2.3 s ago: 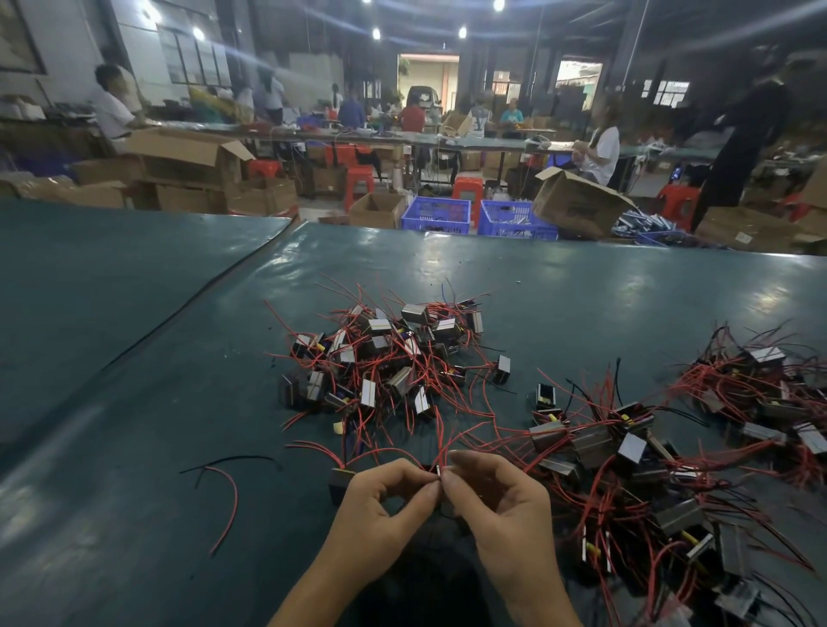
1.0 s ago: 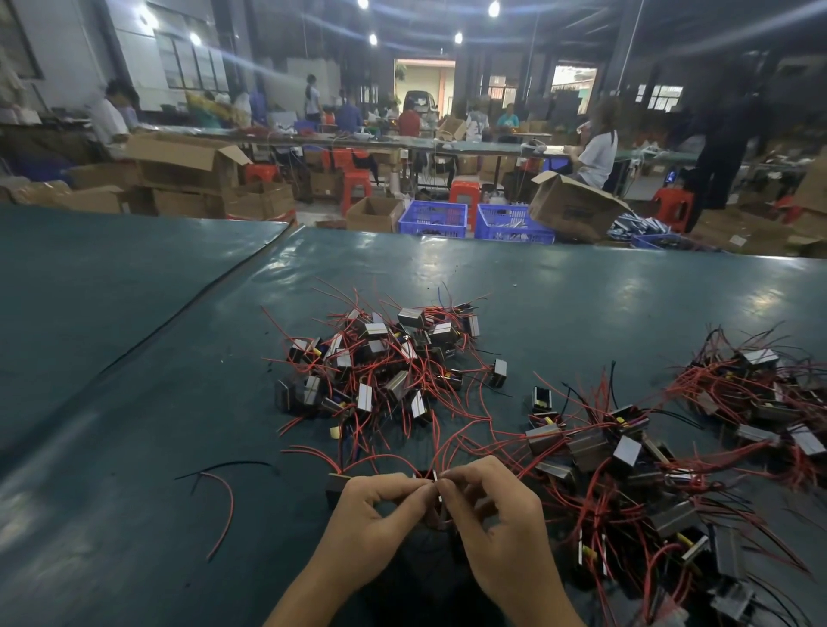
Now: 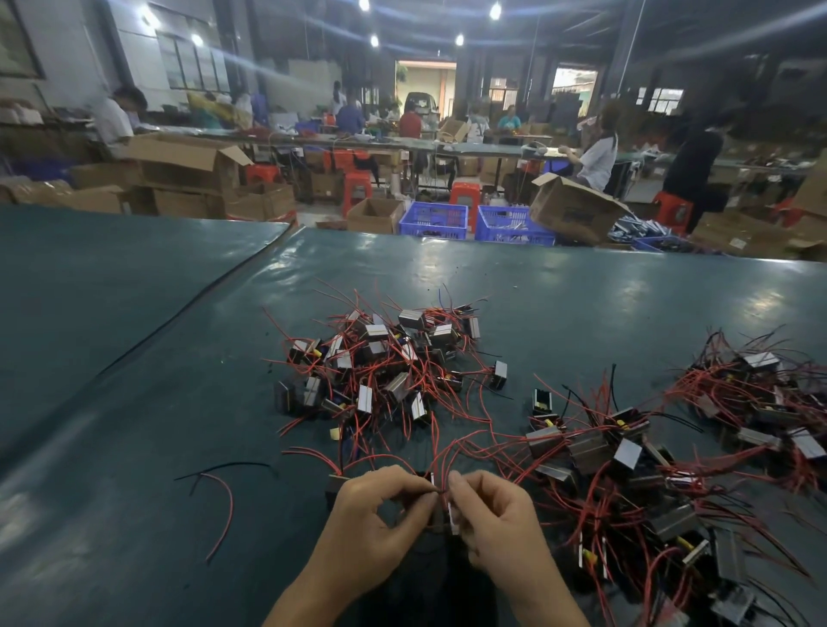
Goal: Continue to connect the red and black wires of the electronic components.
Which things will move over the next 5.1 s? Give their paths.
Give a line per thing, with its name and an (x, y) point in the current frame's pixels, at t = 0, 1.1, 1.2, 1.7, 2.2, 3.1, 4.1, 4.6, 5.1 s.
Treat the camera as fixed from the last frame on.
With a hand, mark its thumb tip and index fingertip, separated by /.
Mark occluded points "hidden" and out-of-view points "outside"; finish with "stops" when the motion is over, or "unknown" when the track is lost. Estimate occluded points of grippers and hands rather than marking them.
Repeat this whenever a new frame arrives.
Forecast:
joined black components with red and black wires: (445, 517) (442, 522) (443, 524) (444, 530) (441, 539) (428, 533) (422, 533) (424, 532) (417, 534)
left hand: (437, 497)/(442, 495) (433, 499)/(439, 491) (432, 498)/(438, 489) (436, 501)/(437, 496) (424, 503)/(429, 501) (426, 496)/(429, 491) (426, 497)/(429, 500) (434, 502)/(430, 502) (419, 502)/(421, 509)
right hand: (445, 478)/(452, 515) (438, 482)/(440, 508) (436, 488)/(440, 507) (439, 490)/(443, 527) (429, 503)/(437, 508) (431, 503)/(438, 509) (425, 503)/(434, 514) (432, 507)/(445, 531) (418, 501)/(416, 495)

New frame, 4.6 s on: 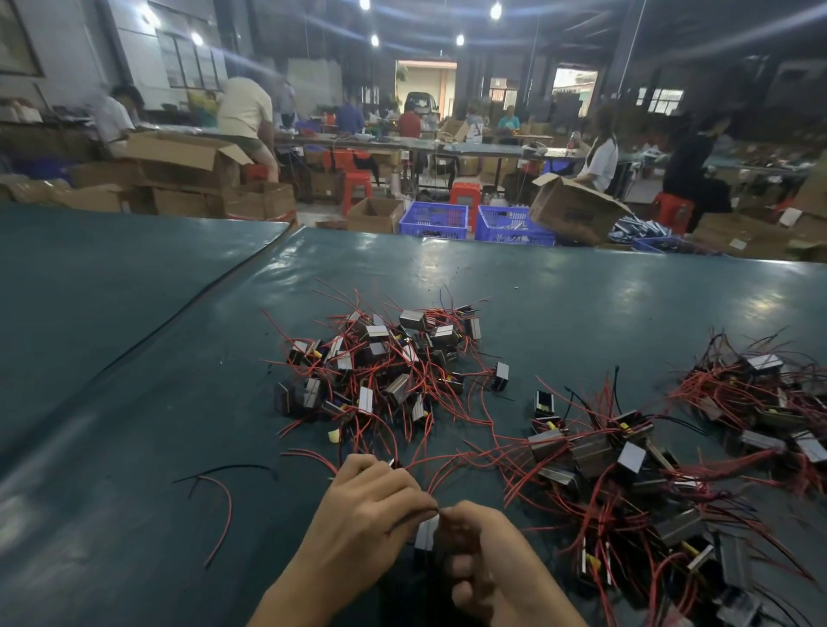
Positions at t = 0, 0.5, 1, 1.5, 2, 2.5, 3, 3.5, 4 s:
left hand: (436, 506)/(431, 506) (421, 507)/(423, 514) (426, 516)/(420, 517) (418, 497)/(419, 503) (428, 506)/(422, 505) (424, 498)/(423, 503) (430, 506)/(426, 503) (422, 494)/(421, 493) (426, 501)/(421, 500)
right hand: (434, 511)/(447, 536) (420, 506)/(417, 500) (428, 516)/(435, 537) (425, 498)/(426, 501) (432, 505)/(435, 532) (424, 502)/(423, 503) (430, 499)/(434, 530) (429, 494)/(429, 494) (433, 490)/(435, 509)

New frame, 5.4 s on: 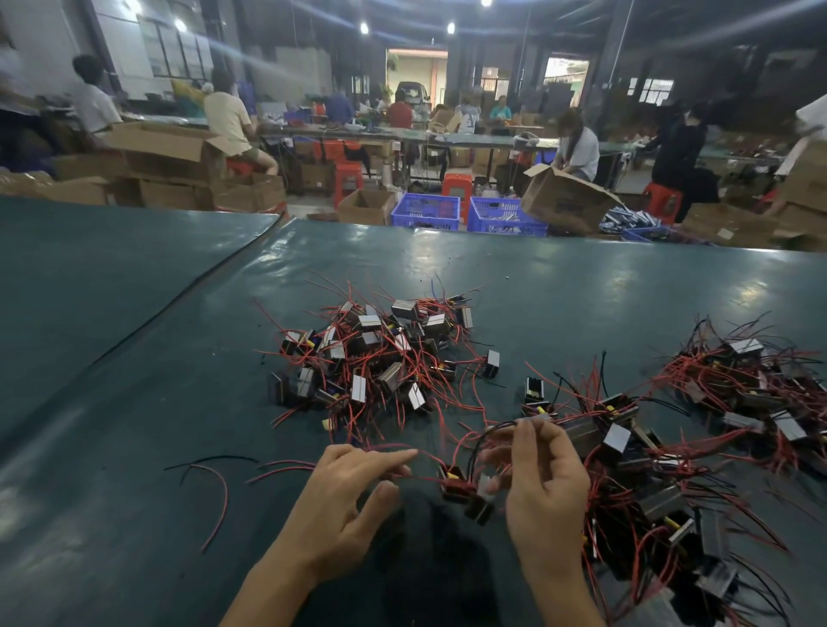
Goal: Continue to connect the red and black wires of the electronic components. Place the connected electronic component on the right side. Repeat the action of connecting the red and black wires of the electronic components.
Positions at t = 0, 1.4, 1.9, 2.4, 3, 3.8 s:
joined black components with red and black wires: (472, 491) (422, 464) (402, 457) (414, 454) (437, 512) (447, 506)
left hand: (397, 474)/(421, 446) (423, 449)/(380, 397) (401, 445)/(357, 391) (397, 440)/(353, 399) (437, 490)/(417, 491) (451, 461)/(463, 440)
right hand: (520, 424)/(504, 433) (521, 401)/(503, 405) (428, 448)/(491, 402) (452, 450)/(514, 397) (501, 443)/(480, 457) (509, 439)/(481, 458)

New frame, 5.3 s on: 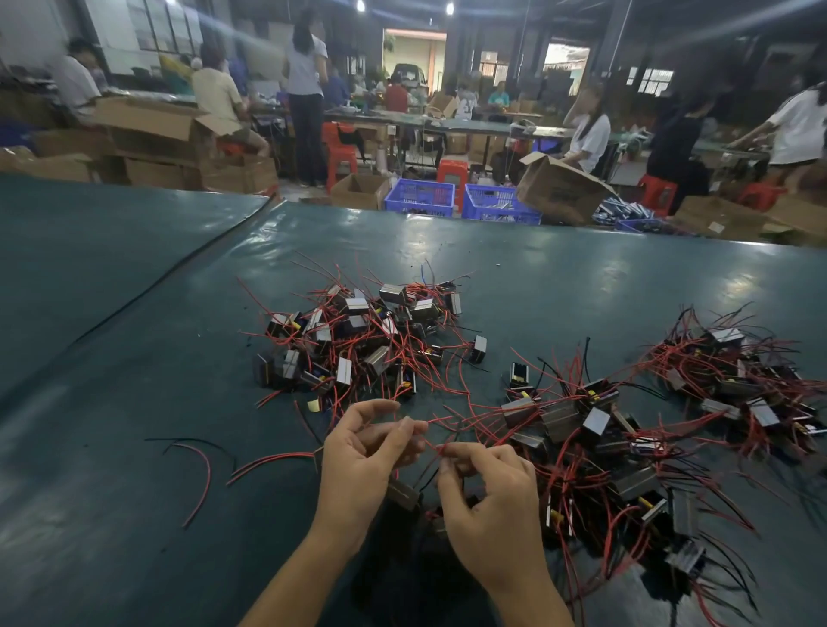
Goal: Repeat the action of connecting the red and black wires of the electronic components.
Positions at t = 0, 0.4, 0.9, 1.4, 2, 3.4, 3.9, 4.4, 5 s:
joined black components with red and black wires: (411, 498) (418, 503) (414, 503) (404, 507) (407, 510) (391, 524) (388, 526) stops
left hand: (411, 423)/(399, 406) (428, 433)/(404, 393) (411, 430)/(425, 418) (407, 428)/(425, 419) (415, 429)/(426, 431) (402, 430)/(407, 422) (404, 437)/(408, 433) (408, 433)/(409, 431) (399, 428)/(404, 423)
right hand: (441, 467)/(435, 453) (445, 462)/(437, 444) (436, 463)/(430, 462) (402, 414)/(395, 409) (410, 400)/(423, 425) (414, 421)/(421, 442) (411, 427)/(427, 449) (406, 417)/(421, 442) (401, 414)/(410, 432)

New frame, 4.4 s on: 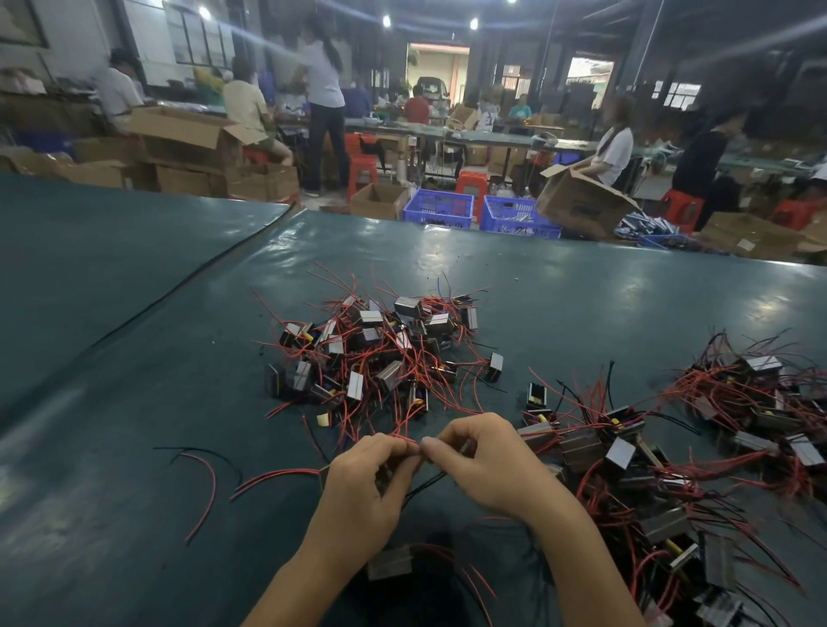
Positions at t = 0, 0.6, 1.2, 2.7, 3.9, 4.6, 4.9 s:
joined black components with red and black wires: (392, 558) (390, 554) (386, 550) (380, 550) (374, 542) (488, 478) (538, 449)
left hand: (419, 456)/(420, 454) (410, 451)/(415, 445) (404, 447)/(411, 443) (412, 456)/(413, 450) (400, 450)/(407, 441) (333, 424)/(303, 392) (344, 429)/(293, 372)
right hand: (417, 439)/(432, 467) (412, 436)/(421, 456) (414, 446)/(419, 456) (415, 444)/(424, 466) (401, 432)/(405, 436) unknown

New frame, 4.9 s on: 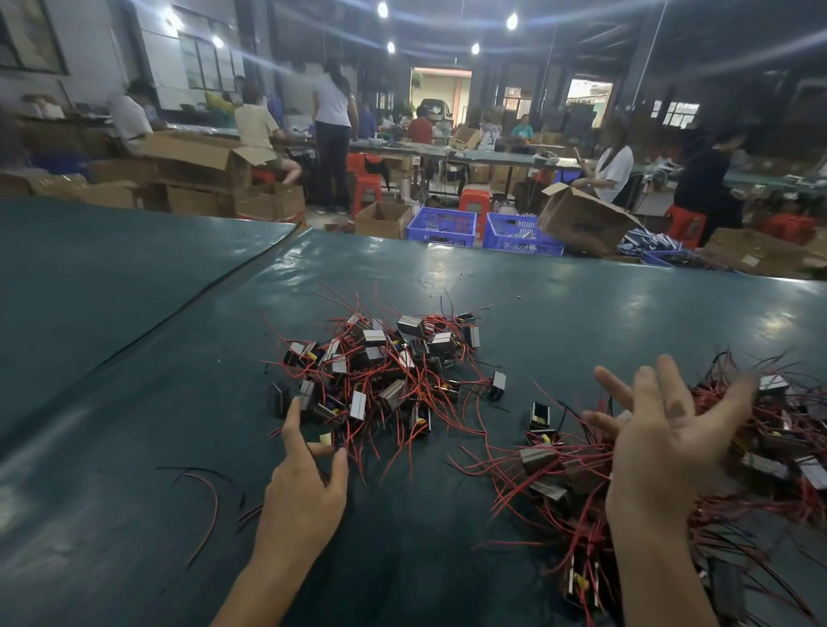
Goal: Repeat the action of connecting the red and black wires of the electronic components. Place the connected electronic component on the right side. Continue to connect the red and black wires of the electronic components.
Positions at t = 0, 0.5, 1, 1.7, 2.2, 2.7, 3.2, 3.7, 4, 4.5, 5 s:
joined black components with red and black wires: (543, 471) (627, 423) stops
black component with red wires: hidden (353, 508) (382, 469) (385, 516) (385, 469) (384, 467) (350, 484) (347, 490) (298, 469) (299, 469) (325, 472)
black and silver component with red and black wires: hidden hidden hidden hidden hidden hidden hidden hidden hidden (372, 401) (428, 431)
left hand: (347, 449)/(297, 393) (317, 435)/(324, 392) (325, 428)/(323, 415) (363, 442)/(381, 442) (331, 422)/(341, 424) (268, 418)/(228, 390) (386, 462)/(393, 455) (340, 433)/(344, 432) (314, 423)/(316, 417) (310, 422)/(312, 419) (346, 437)/(352, 434)
right hand: (654, 374)/(750, 368) (394, 447)/(408, 489) (387, 448)/(385, 447) (379, 479)/(380, 469) (391, 439)/(384, 462) (404, 444)/(400, 457) (374, 476)/(354, 481) (395, 449)/(391, 455) (409, 445)/(401, 453) (367, 421)/(367, 417) (460, 447)/(452, 430)

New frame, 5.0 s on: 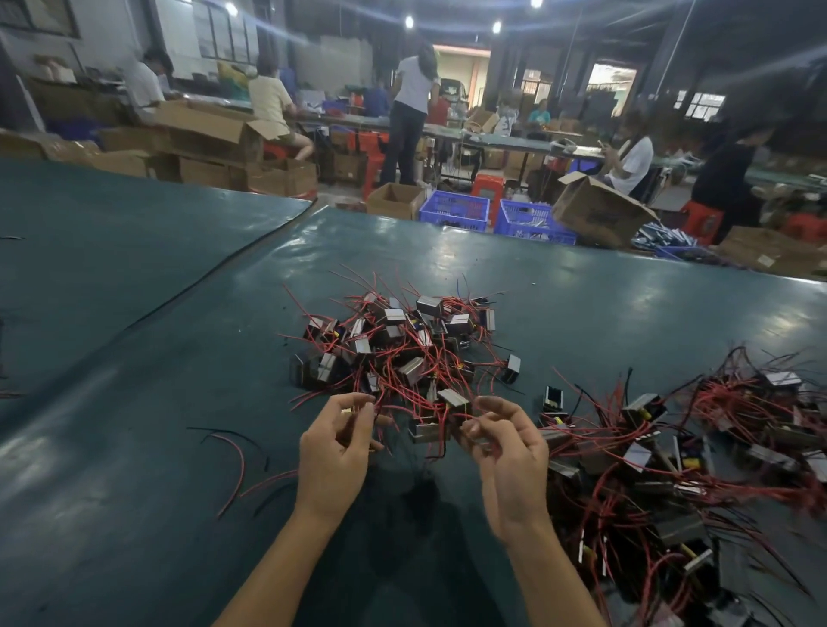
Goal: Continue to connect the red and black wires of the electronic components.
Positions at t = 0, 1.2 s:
black component with red wires: (349, 440) (408, 441)
black and silver component with red and black wires: (448, 406) (453, 433)
left hand: (369, 407)/(375, 405) (435, 437)/(429, 414)
right hand: (479, 423)/(473, 406) (458, 444)/(447, 424)

